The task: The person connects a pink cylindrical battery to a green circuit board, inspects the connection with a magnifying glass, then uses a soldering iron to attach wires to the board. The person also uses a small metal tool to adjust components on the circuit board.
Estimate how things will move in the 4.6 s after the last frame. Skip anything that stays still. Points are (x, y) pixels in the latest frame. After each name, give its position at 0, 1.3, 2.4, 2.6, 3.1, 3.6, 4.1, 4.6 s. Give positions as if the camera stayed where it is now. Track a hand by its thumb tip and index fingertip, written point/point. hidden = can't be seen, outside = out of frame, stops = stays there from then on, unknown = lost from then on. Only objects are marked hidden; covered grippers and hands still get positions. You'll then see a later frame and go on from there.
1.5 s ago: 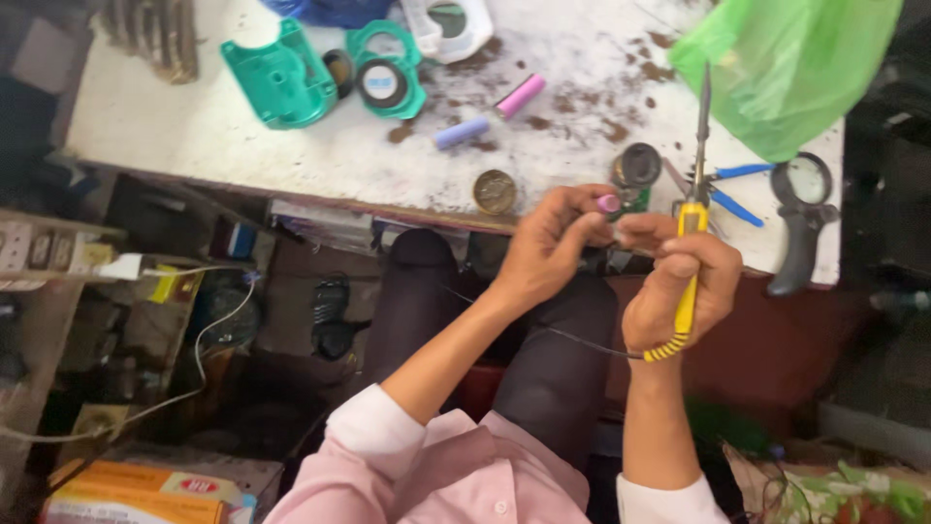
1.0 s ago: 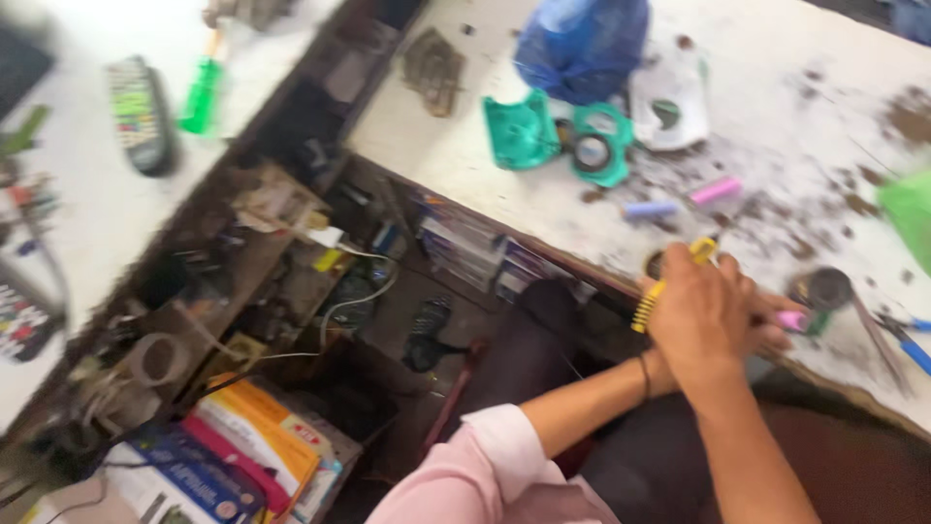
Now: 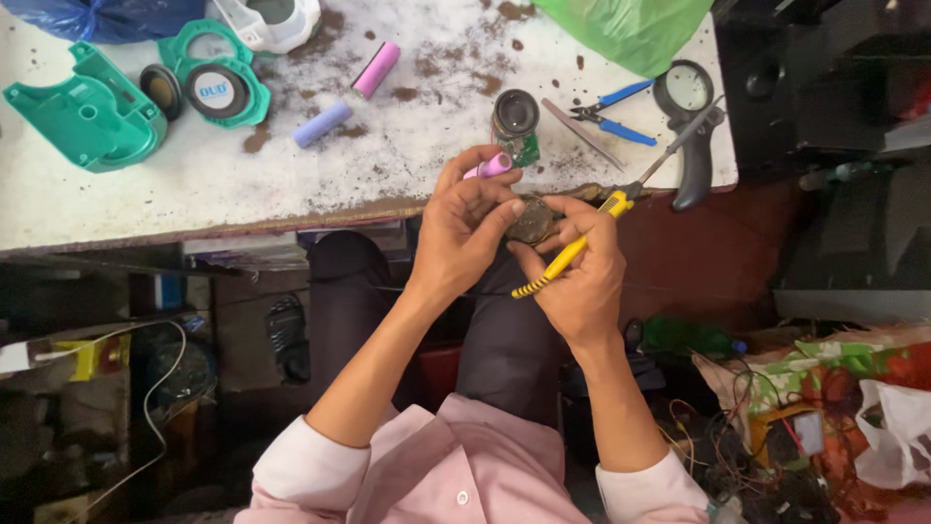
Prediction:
yellow soldering iron: (615, 205) (583, 172) (698, 240) (691, 272) (569, 285) (560, 270) stops
round flux tin: (531, 220) (481, 193) (332, 185) stops
left hand: (515, 206)/(515, 206) (480, 170)/(482, 159) (468, 182)/(469, 175) stops
right hand: (513, 248)/(557, 213) (470, 228)/(522, 199) (730, 272)/(708, 242) (717, 283)/(705, 283) (573, 301)/(579, 286) (562, 286)/(568, 269) (567, 282)/(571, 264) (572, 282)/(576, 266)

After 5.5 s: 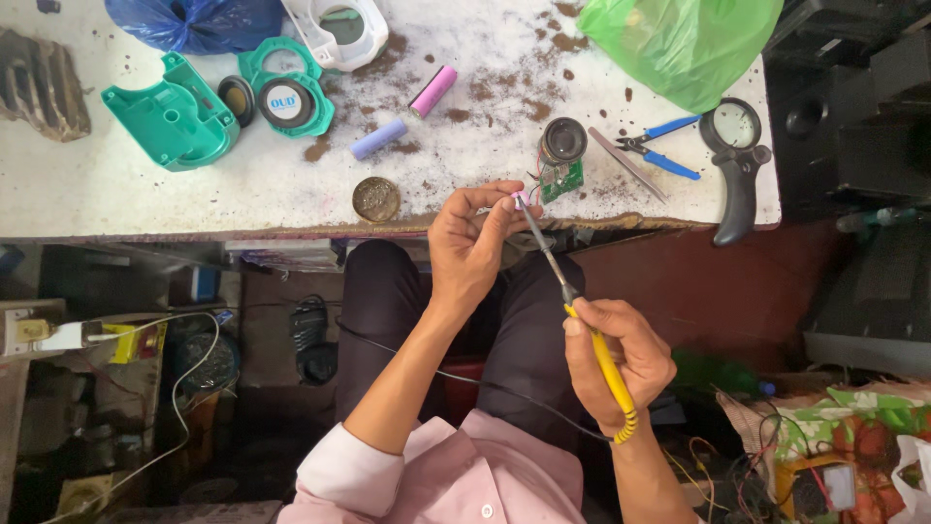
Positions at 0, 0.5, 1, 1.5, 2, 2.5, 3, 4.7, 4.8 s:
yellow soldering iron: (575, 309) (574, 308) (570, 309) (579, 313) (603, 312) (600, 313) (605, 312) hidden hidden
pink battery with wires: (516, 201) (519, 200) (518, 199) (517, 202) (514, 199) (502, 192) (497, 184) (485, 158) (485, 158)
left hand: (507, 204)/(508, 198) (507, 204)/(508, 197) (506, 204)/(508, 197) (505, 205)/(505, 198) (499, 201)/(498, 200) (486, 191)/(490, 194) (479, 176)/(483, 179) (147, 192)/(143, 188) (285, 222)/(283, 218)
right hand: (577, 320)/(584, 306) (574, 318)/(584, 303) (572, 319)/(579, 304) (581, 321)/(590, 308) (606, 324)/(614, 309) (604, 326)/(612, 311) (608, 326)/(618, 314) (665, 199)/(675, 187) (650, 189)/(658, 174)

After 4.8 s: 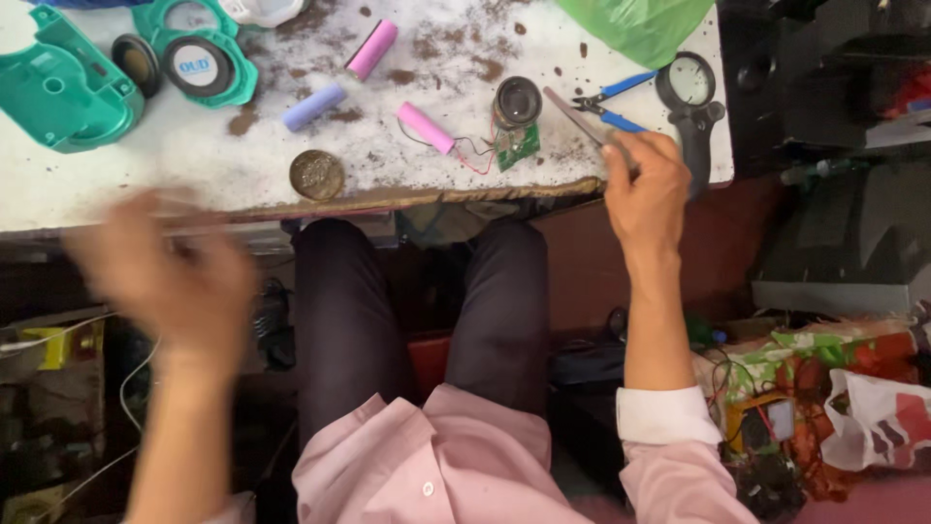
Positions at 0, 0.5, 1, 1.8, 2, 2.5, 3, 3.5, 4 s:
metal tweezers: (589, 130) (672, 134) (625, 127) (629, 176) (621, 170) (617, 163) (616, 168) (614, 176) (614, 177)
left hand: (205, 210)/(201, 205) (515, 211)/(488, 163) (509, 181)/(515, 171) (515, 162)/(530, 157) (514, 158)/(533, 159) (520, 165)/(535, 163) stops
right hand: (609, 150)/(617, 133) (600, 151)/(598, 130) (546, 140)/(548, 152) (590, 165)/(598, 148) (578, 159)/(587, 144) (577, 159)/(582, 151) (573, 164)/(578, 159) (564, 174)/(570, 166) (564, 174)/(569, 168)

